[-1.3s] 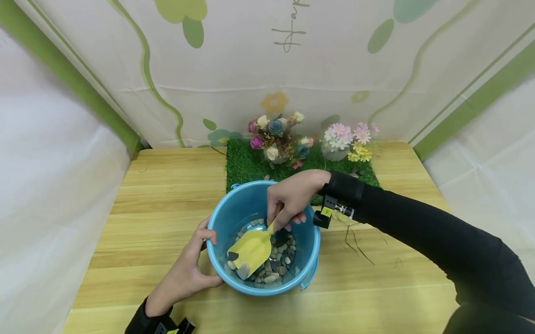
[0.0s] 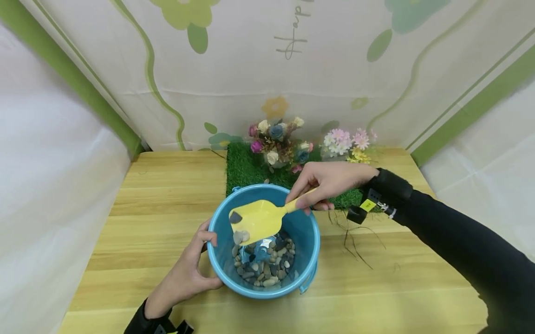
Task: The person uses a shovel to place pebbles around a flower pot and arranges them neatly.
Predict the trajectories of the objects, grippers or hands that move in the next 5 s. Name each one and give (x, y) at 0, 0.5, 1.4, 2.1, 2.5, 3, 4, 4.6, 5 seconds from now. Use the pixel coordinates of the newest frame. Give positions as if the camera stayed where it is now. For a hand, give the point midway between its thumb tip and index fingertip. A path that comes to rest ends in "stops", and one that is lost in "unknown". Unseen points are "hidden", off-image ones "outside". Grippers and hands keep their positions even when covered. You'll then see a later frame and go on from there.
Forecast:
yellow plastic shovel: (269, 216) (283, 182) (306, 184) (302, 183) (303, 182) (315, 181) (303, 164) (268, 204) (262, 217)
small scoopful of pebbles: (239, 229) (254, 182) (285, 179) hidden hidden hidden hidden hidden hidden
right hand: (293, 207) (309, 185) (324, 187) (314, 181) (315, 179) (331, 179) (330, 165) (283, 197) (271, 211)

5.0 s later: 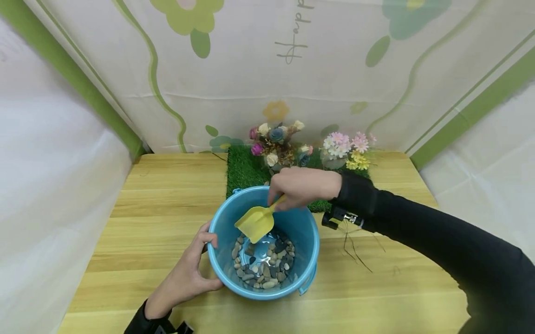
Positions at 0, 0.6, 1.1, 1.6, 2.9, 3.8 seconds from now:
yellow plastic shovel: (262, 219) (264, 231) (264, 232) (260, 239) (257, 249) (255, 247)
right hand: (271, 213) (270, 218) (271, 219) (270, 229) (271, 244) (269, 242)

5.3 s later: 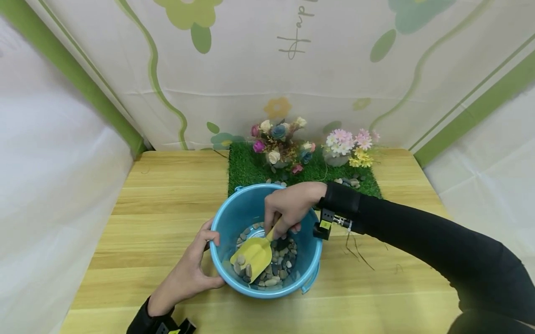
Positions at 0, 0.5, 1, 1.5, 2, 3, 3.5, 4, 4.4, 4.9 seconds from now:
yellow plastic shovel: (260, 250) (261, 246) (263, 241) (270, 229) (280, 189) (303, 179) (305, 182) (300, 180) (303, 179) (317, 181)
small scoopful of pebbles: (242, 265) (238, 263) (237, 258) (243, 246) (252, 195) (282, 179) stops
right hand: (271, 241) (276, 232) (281, 227) (289, 217) (302, 183) (319, 180) (320, 181) (312, 177) (315, 176) (335, 178)

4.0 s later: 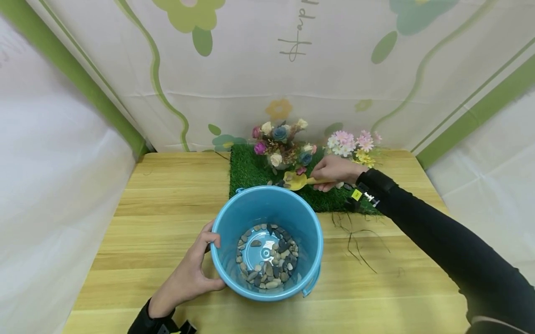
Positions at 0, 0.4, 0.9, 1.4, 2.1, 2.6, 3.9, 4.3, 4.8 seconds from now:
yellow plastic shovel: (301, 182) (304, 181) (318, 183) (328, 178) (304, 184) (281, 205) (273, 238) (271, 239) (268, 240)
right hand: (313, 179) (316, 178) (336, 180) (348, 176) (331, 181) (299, 200) (287, 236) (284, 239) (280, 239)

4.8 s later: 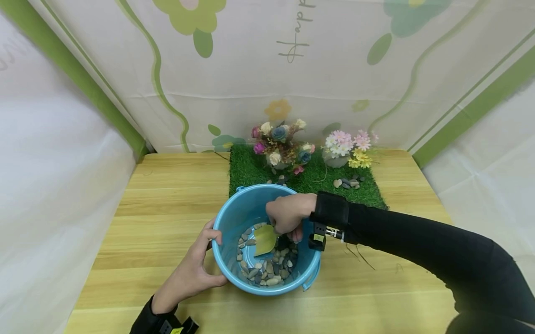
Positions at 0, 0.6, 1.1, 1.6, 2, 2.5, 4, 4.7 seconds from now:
yellow plastic shovel: (268, 238) (262, 236) (258, 236) (257, 239) (257, 242) (259, 243) (270, 227) (282, 201)
small scoopful of pebbles: hidden hidden (243, 241) (242, 243) (239, 249) (236, 254) (239, 237) (251, 203)
right hand: (279, 236) (273, 238) (270, 240) (271, 241) (271, 243) (274, 240) (291, 219) (307, 197)

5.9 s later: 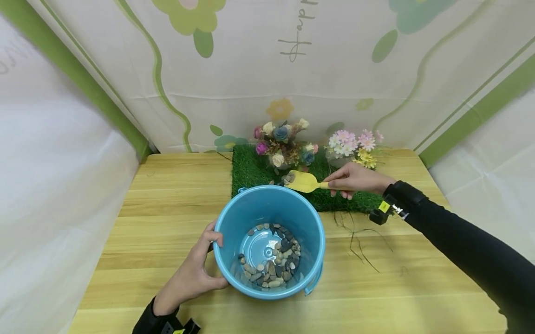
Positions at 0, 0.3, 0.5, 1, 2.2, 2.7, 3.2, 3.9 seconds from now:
yellow plastic shovel: (311, 184) (311, 184) (310, 182) (314, 183) (331, 197) (331, 204) (331, 207) (329, 208)
right hand: (328, 185) (327, 186) (324, 183) (327, 181) (343, 205) (340, 214) (345, 221) (354, 242)

